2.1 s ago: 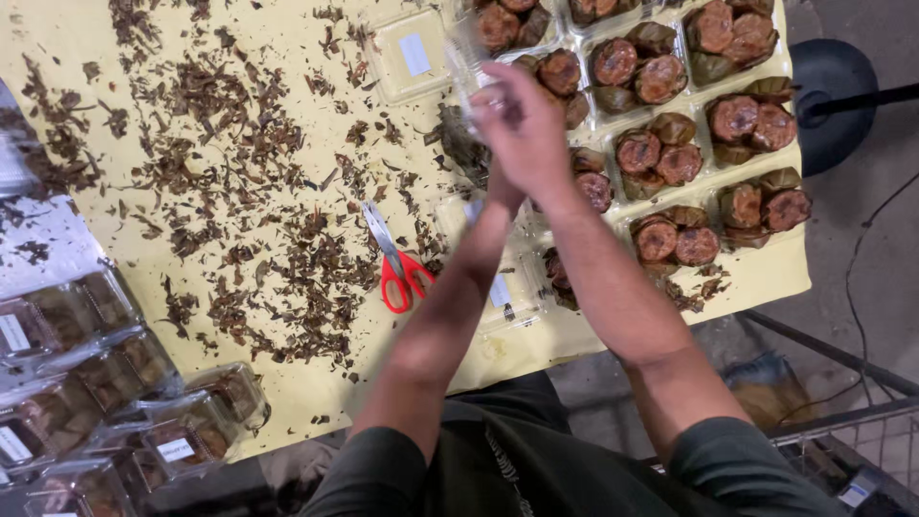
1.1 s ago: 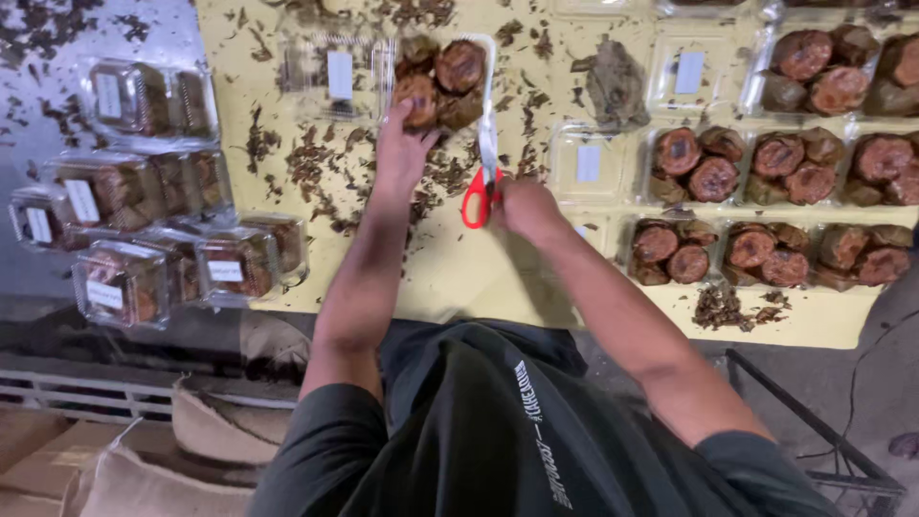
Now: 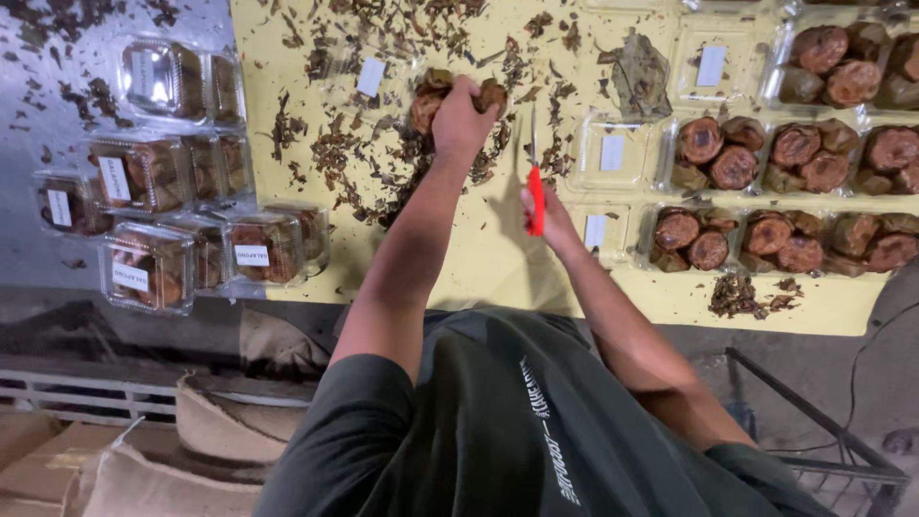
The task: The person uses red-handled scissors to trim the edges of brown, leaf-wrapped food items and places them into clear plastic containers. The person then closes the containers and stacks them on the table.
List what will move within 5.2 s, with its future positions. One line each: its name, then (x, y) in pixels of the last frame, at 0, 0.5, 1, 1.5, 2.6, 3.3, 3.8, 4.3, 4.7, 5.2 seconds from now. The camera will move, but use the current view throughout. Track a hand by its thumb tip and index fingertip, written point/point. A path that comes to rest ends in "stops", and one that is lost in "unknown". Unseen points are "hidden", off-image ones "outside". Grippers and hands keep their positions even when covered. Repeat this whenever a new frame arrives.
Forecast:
red-handled scissors: (534, 180) (531, 106) (544, 88) (555, 92) (524, 176) (532, 171) (527, 187) stops
clear plastic container of cakes: (419, 95) (419, 95) (419, 95) (419, 95) (419, 95) (448, 111) (449, 117) (466, 122) (474, 125) (468, 139)
brown leaf-wrapped cake: (488, 98) (511, 40) (514, 17) (502, 28) (481, 114) (486, 122) (483, 126) hidden hidden hidden
left hand: (495, 108)/(473, 95) (514, 48)/(497, 31) (516, 24)/outside (502, 35)/(489, 15) (481, 129)/(475, 95) (470, 111)/(474, 104) (433, 94)/(428, 83) (458, 148)/(452, 138) (476, 168)/(464, 164) (453, 184)/(426, 140)
right hand: (526, 195)/(528, 190) (519, 114)/(517, 113) (527, 96)/(543, 85) (534, 102)/(542, 105) (516, 211)/(540, 173) (518, 185)/(532, 156) (495, 125)/(507, 117) (533, 104)/(519, 103) (532, 120)/(527, 108) (518, 167)/(514, 104)

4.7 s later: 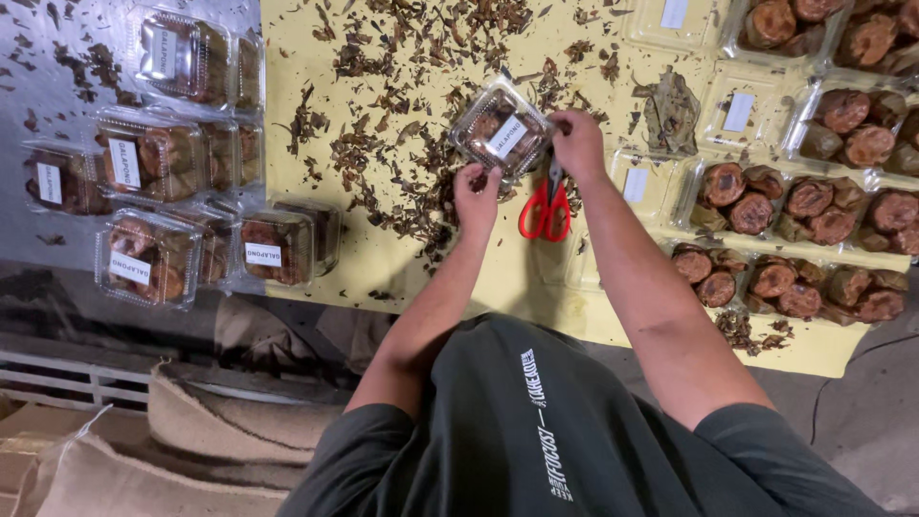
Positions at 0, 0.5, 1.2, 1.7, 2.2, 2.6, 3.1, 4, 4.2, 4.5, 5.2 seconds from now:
clear plastic container of cakes: (501, 129) (495, 143) (484, 148) (462, 164) (464, 155) (468, 162) (321, 129) stops
clear plastic container of cakes: (707, 195) (707, 195) (707, 195) (707, 195) (707, 195) (707, 195) (707, 195) (772, 187) (753, 186) (755, 211) (513, 281)
left hand: (494, 172)/(482, 166) (469, 186)/(447, 137) (469, 188)/(433, 114) (435, 201)/(422, 131) (424, 135)/(425, 114) (435, 131)/(438, 117) (385, 220)/(375, 206) (766, 171)/(700, 146) (772, 174)/(700, 148) (739, 217)/(694, 175) (479, 257)/(479, 252)
right hand: (556, 130)/(553, 117) (537, 176)/(540, 112) (530, 162)/(507, 89) (510, 191)/(507, 121) (515, 137)/(519, 108) (521, 125)/(518, 124) (455, 157)/(461, 131) (831, 205)/(847, 186) (853, 223)/(871, 205) (744, 279)/(736, 253) (526, 270)/(544, 257)

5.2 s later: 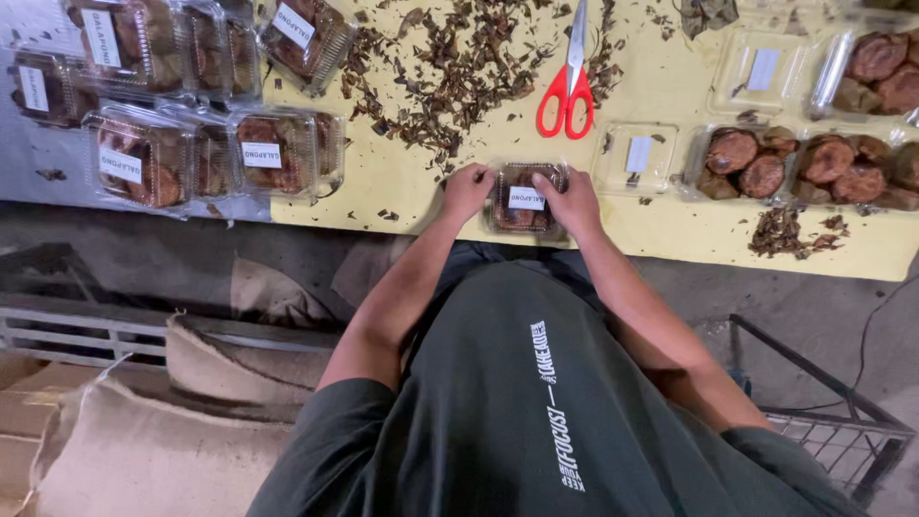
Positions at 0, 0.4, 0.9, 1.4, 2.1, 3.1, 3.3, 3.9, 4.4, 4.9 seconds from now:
clear plastic container of cakes: (527, 198) (529, 216) (525, 217) (395, 123) stops
clear plastic container of cakes: (707, 161) (707, 161) (707, 161) (707, 161) (804, 158) (636, 213) (598, 211) (595, 219) stops
left hand: (491, 174)/(490, 171) (495, 224)/(497, 170) (493, 254)/(492, 177) (441, 223)/(435, 207) (761, 154)/(716, 135) (592, 174)/(594, 166) (560, 175)/(559, 171) (572, 179)/(577, 180) (586, 177)/(592, 177) (555, 206)/(558, 186)
right hand: (540, 183)/(557, 171) (561, 243)/(567, 176) (559, 255)/(567, 179) (571, 170)/(599, 122) (843, 196)/(869, 163) (651, 205)/(651, 170) (608, 194)/(612, 184) (629, 179)/(626, 174) (627, 177)/(625, 176) (627, 202)/(625, 182)

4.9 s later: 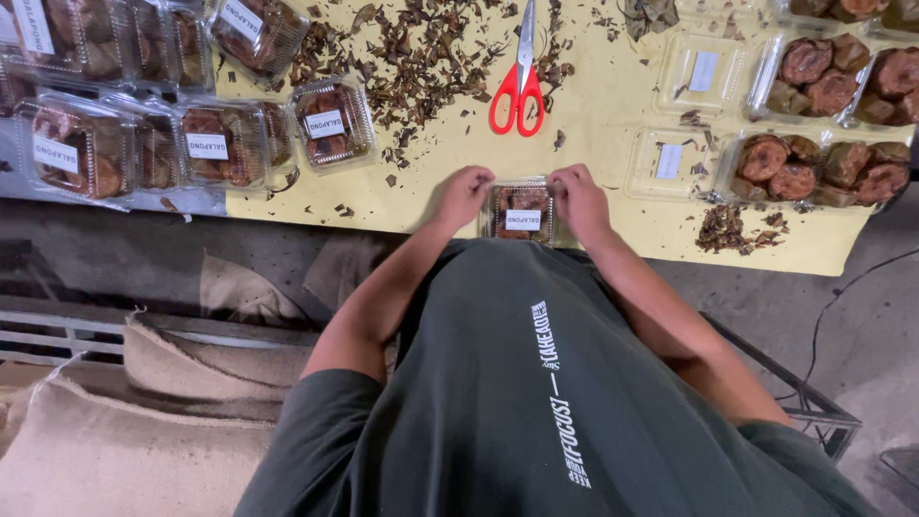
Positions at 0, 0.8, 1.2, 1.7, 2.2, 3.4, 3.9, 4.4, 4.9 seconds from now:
clear plastic container of cakes: (521, 213) (514, 210) (310, 145) (317, 146) (295, 119) stops
clear plastic container of cakes: (742, 167) (742, 167) (742, 167) (742, 167) (730, 168) (737, 154) (744, 152) (732, 155) (689, 187)
left hand: (488, 199)/(491, 179) (486, 248)/(475, 175) (313, 161)/(274, 138) (314, 168)/(275, 141) (590, 171)/(597, 160) (681, 128)/(706, 150) (689, 132)/(698, 141) (736, 161)/(688, 136) (635, 195)/(634, 167)
right hand: (557, 196)/(554, 177) (539, 246)/(553, 180) (374, 183)/(355, 117) (349, 90)/(354, 77) (627, 189)/(646, 166) (755, 176)/(753, 161) (788, 173)/(778, 163) (765, 195)/(753, 195) (707, 207)/(691, 180)

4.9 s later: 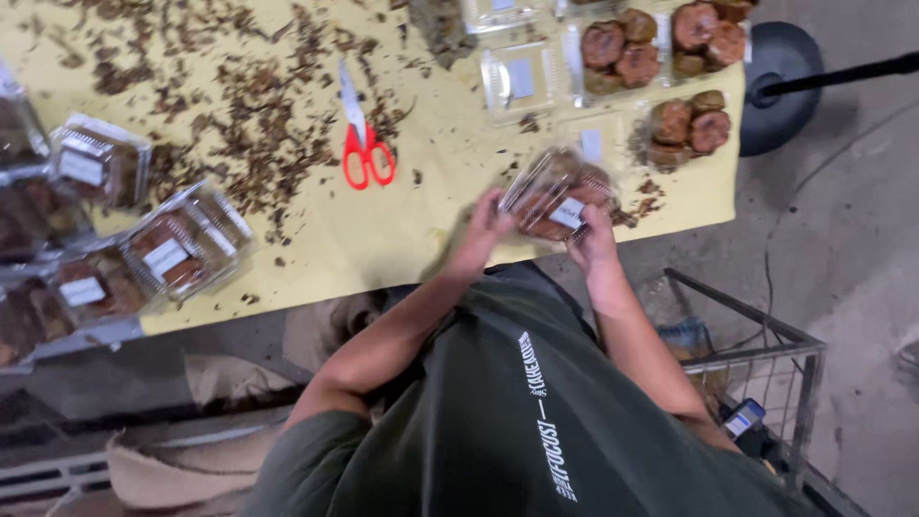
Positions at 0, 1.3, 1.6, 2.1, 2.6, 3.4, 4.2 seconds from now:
clear plastic container of cakes: (557, 197) (408, 265) (409, 262) (398, 258) (104, 186) (46, 161) (46, 161)
clear plastic container of cakes: (658, 135) (658, 135) (658, 135) (658, 135) (658, 135) (659, 115) (567, 173)
left hand: (516, 216)/(511, 188) (427, 291)/(398, 230) (426, 287)/(404, 226) (418, 278)/(398, 214) (182, 183)/(163, 155) (267, 126)/(247, 88) (564, 174)/(541, 119)
right hand: (585, 207)/(569, 182) (489, 267)/(468, 204) (494, 264)/(476, 200) (475, 264)/(458, 197) (251, 208)/(229, 126) (551, 141)/(597, 102) (610, 158)/(609, 145)

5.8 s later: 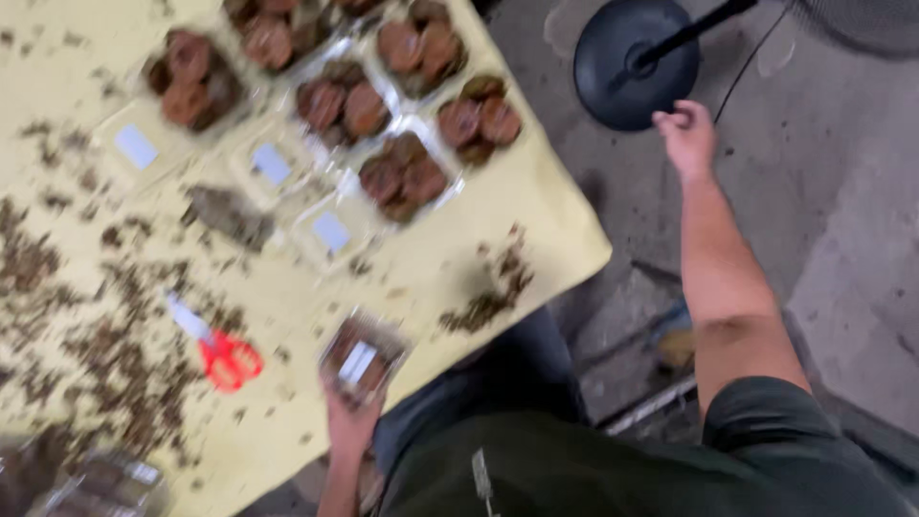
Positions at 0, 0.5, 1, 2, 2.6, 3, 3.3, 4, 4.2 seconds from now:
clear plastic container of cakes: (362, 359) (333, 470) (294, 471) outside outside outside outside hidden hidden
clear plastic container of cakes: (379, 195) (379, 195) (379, 195) (379, 195) (379, 195) (351, 137) (324, 112) (333, 156) (337, 136)
left hand: (383, 394)/(326, 375) (361, 444)/(308, 441) (264, 489)/(246, 506) outside (283, 223)/(291, 206) (326, 163)/(348, 148) (310, 163)/(323, 142) (334, 160)/(330, 156) (338, 145)/(323, 146)

